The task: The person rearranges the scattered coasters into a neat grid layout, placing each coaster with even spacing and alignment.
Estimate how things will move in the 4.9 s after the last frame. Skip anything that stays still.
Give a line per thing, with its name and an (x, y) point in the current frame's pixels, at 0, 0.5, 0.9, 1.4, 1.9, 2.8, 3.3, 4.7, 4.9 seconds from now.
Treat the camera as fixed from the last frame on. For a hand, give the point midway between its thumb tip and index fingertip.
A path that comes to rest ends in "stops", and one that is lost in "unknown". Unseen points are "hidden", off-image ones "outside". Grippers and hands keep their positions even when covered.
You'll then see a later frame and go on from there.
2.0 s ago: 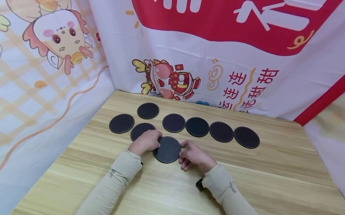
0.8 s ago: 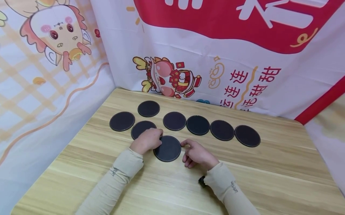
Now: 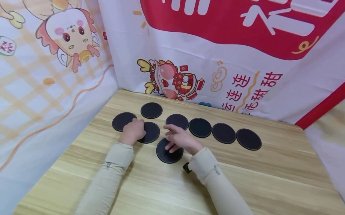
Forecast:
round black coaster: (147, 132) (148, 131) (153, 121) (163, 119) (179, 124) (196, 146) (199, 151) (199, 157) (199, 157)
left hand: (141, 128) (141, 126) (142, 116) (151, 112) (168, 116) (186, 140) (187, 146) stops
right hand: (163, 132) (154, 127) (162, 119) (171, 117) (186, 122) (201, 145) (204, 148) (207, 153) (209, 154)

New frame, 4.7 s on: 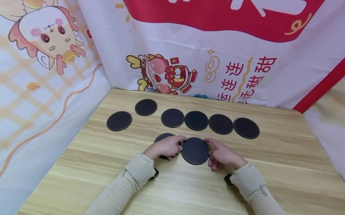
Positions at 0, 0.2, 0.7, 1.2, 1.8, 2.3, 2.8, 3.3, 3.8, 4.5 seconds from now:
round black coaster: (119, 121) (119, 121) (119, 121) (119, 121) (119, 121) (119, 121) (119, 121) (119, 121) (120, 122) (133, 129)
left hand: (183, 143) (183, 143) (183, 143) (183, 143) (183, 143) (183, 143) (183, 143) (169, 129) (125, 122) (123, 125)
right hand: (204, 146) (206, 147) (207, 148) (207, 147) (198, 149) (197, 149) unknown

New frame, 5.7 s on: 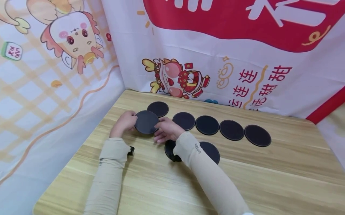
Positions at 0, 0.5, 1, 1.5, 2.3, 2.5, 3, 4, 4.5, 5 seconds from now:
round black coaster: (147, 122) (159, 114) (178, 118) (197, 123) (232, 142) (234, 145) (237, 153) (239, 158) (236, 158) (236, 160)
left hand: (134, 118) (147, 109) (164, 110) (186, 115) (219, 134) (222, 137) (225, 147) (223, 149) (223, 152) (225, 152)
right hand: (154, 123) (167, 114) (186, 115) (206, 120) (240, 139) (242, 142) (242, 149) (246, 153) (243, 155) (246, 155)

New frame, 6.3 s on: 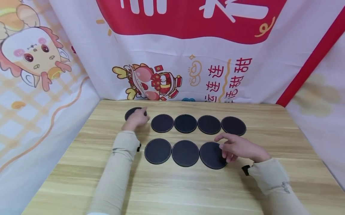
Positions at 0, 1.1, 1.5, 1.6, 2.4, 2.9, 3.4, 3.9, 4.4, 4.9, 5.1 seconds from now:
round black coaster: (136, 115) (132, 130) (132, 130) (132, 130) (130, 128) (129, 125) (131, 119) (137, 117) (149, 115) (169, 114) (177, 116)
left hand: (148, 112) (132, 123) (123, 123) (122, 124) (116, 128) (115, 123) (118, 117) (124, 114) (136, 111) (155, 110) (163, 112)
right hand: (214, 144) (154, 133) (141, 128) (139, 129) (136, 127) (134, 121) (136, 115) (143, 111) (156, 110) (177, 110) (185, 112)

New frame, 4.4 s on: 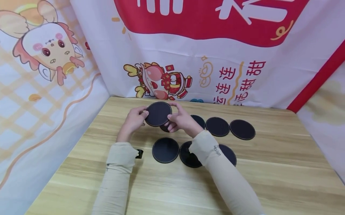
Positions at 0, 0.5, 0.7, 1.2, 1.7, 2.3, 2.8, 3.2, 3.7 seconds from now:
round black coaster: (158, 113) (178, 114) (186, 116) (208, 125) (232, 134) (248, 145) (253, 155) (255, 159) hidden
left hand: (146, 109) (164, 109) (172, 111) (196, 119) (219, 127) (233, 138) (239, 150) (238, 154) unknown
right hand: (165, 109) (186, 110) (194, 112) (218, 122) (241, 131) (257, 140) (260, 149) (262, 153) unknown

